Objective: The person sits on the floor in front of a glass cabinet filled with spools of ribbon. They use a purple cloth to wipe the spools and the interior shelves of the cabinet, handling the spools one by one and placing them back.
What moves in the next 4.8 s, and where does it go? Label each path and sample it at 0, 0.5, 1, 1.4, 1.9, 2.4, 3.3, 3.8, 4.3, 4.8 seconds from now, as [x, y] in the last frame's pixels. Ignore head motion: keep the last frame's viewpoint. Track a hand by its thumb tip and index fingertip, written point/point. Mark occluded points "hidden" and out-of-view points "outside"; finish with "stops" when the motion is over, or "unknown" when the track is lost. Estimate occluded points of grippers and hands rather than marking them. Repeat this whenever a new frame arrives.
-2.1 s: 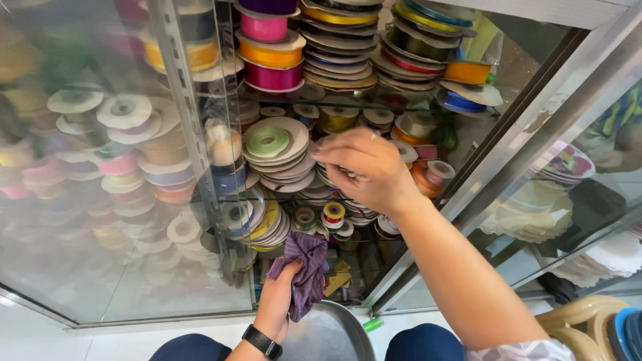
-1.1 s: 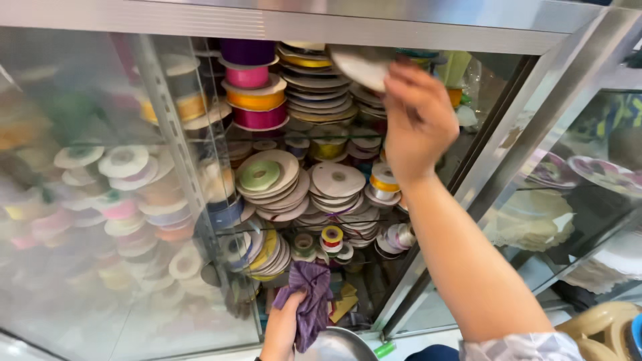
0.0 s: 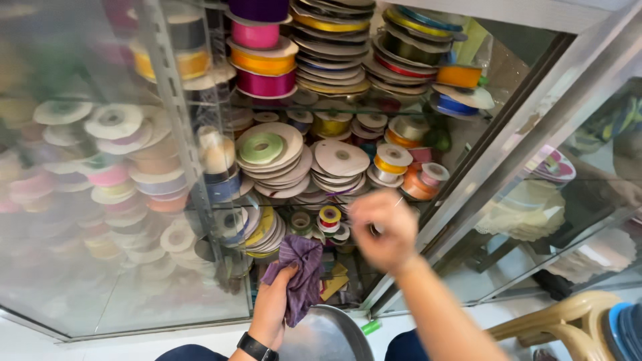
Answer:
purple cloth: [299, 274] [338, 270] [315, 284] [309, 281] [318, 276] [309, 277] [307, 282] [315, 279] [312, 281] [327, 279]
flat white ribbon spool: [340, 156] [340, 156] [345, 157] [346, 158] [372, 169] [457, 44] hidden hidden hidden hidden
flat white ribbon spool: hidden hidden hidden hidden hidden [353, 159] [353, 159] [353, 159] [332, 165] [384, 115]
left hand: [296, 271]/[299, 270] [317, 278]/[312, 253] [345, 190]/[349, 173] [335, 178]/[348, 172] [354, 205]/[361, 185] [423, 65]/[439, 53] [416, 34]/[415, 25] [405, 96]/[430, 70] [320, 189]/[332, 171] [350, 155]/[360, 143]
right hand: [355, 221]/[354, 224] [322, 291]/[325, 248] [307, 299]/[316, 269] [316, 277]/[315, 265] [302, 293]/[309, 262] [301, 288]/[308, 261] [302, 287]/[306, 262] [306, 286]/[309, 261] [304, 285]/[304, 265] [300, 299]/[313, 291]

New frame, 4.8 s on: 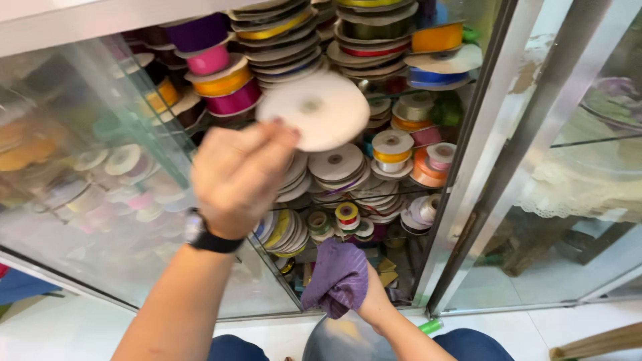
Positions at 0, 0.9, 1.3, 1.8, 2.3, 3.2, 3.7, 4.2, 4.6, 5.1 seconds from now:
white spool with thin purple ribbon: [335, 161] [335, 161] [335, 161] [335, 161] [341, 181] hidden hidden hidden hidden hidden
left hand: [285, 158]/[296, 144] [249, 33]/[257, 19] [259, 21]/[255, 12] [323, 146]/[327, 131] [339, 209]/[347, 199] [349, 7]/outside [331, 15]/[342, 24] [342, 132]/[351, 107] [339, 58]/[332, 62] [326, 73]/[335, 63]
right hand: [310, 298]/[323, 289] [308, 291]/[307, 296] [317, 290]/[313, 284] [307, 287]/[308, 302] [330, 274]/[333, 251] [323, 282]/[319, 264] [323, 286]/[318, 270] [322, 286]/[317, 273] [320, 286]/[316, 281] [324, 291]/[323, 262]

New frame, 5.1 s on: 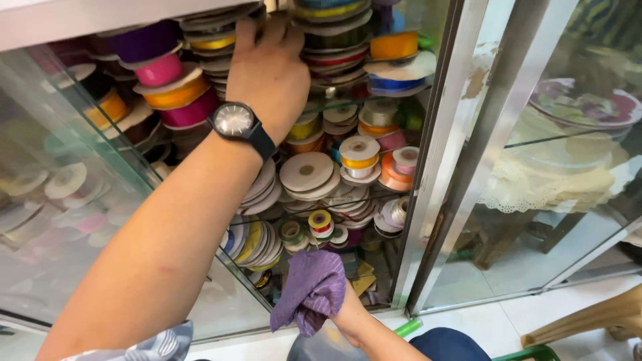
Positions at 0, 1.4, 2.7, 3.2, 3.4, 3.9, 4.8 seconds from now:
stack of flat white spools with green ribbon: [309, 174] [309, 174] [309, 174] [314, 161] [316, 155] [323, 135] [346, 90]
left hand: [286, 75]/[296, 64] [292, 80]/[297, 77] [321, 188]/[322, 170] [313, 177]/[321, 156] [303, 174]/[325, 143] [304, 168]/[319, 149] [297, 110]/[320, 86]
right hand: [297, 297]/[296, 267] [291, 295]/[292, 294] [304, 296]/[305, 277] [307, 296]/[310, 283] [308, 295]/[310, 282] [293, 298]/[288, 284] [296, 293]/[290, 273]

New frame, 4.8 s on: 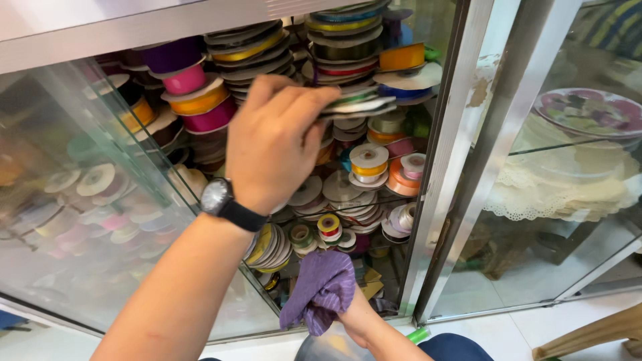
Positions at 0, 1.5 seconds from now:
left hand: [310, 120]/[332, 98] [370, 92]/[344, 55]

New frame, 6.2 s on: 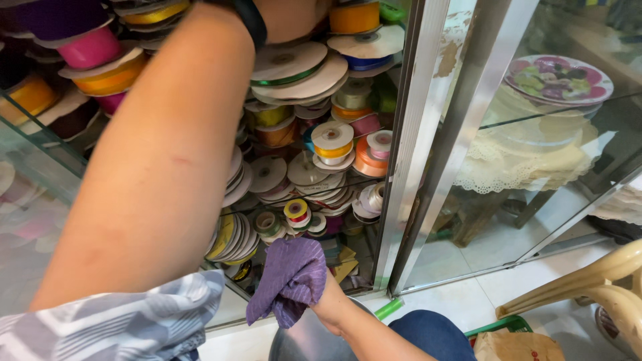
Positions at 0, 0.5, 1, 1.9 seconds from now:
purple cloth: [288, 280] [289, 277] [304, 271] hidden
right hand: [276, 291]/[271, 263] [278, 289]/[269, 265] [296, 283]/[291, 275] [366, 251]/[301, 245]

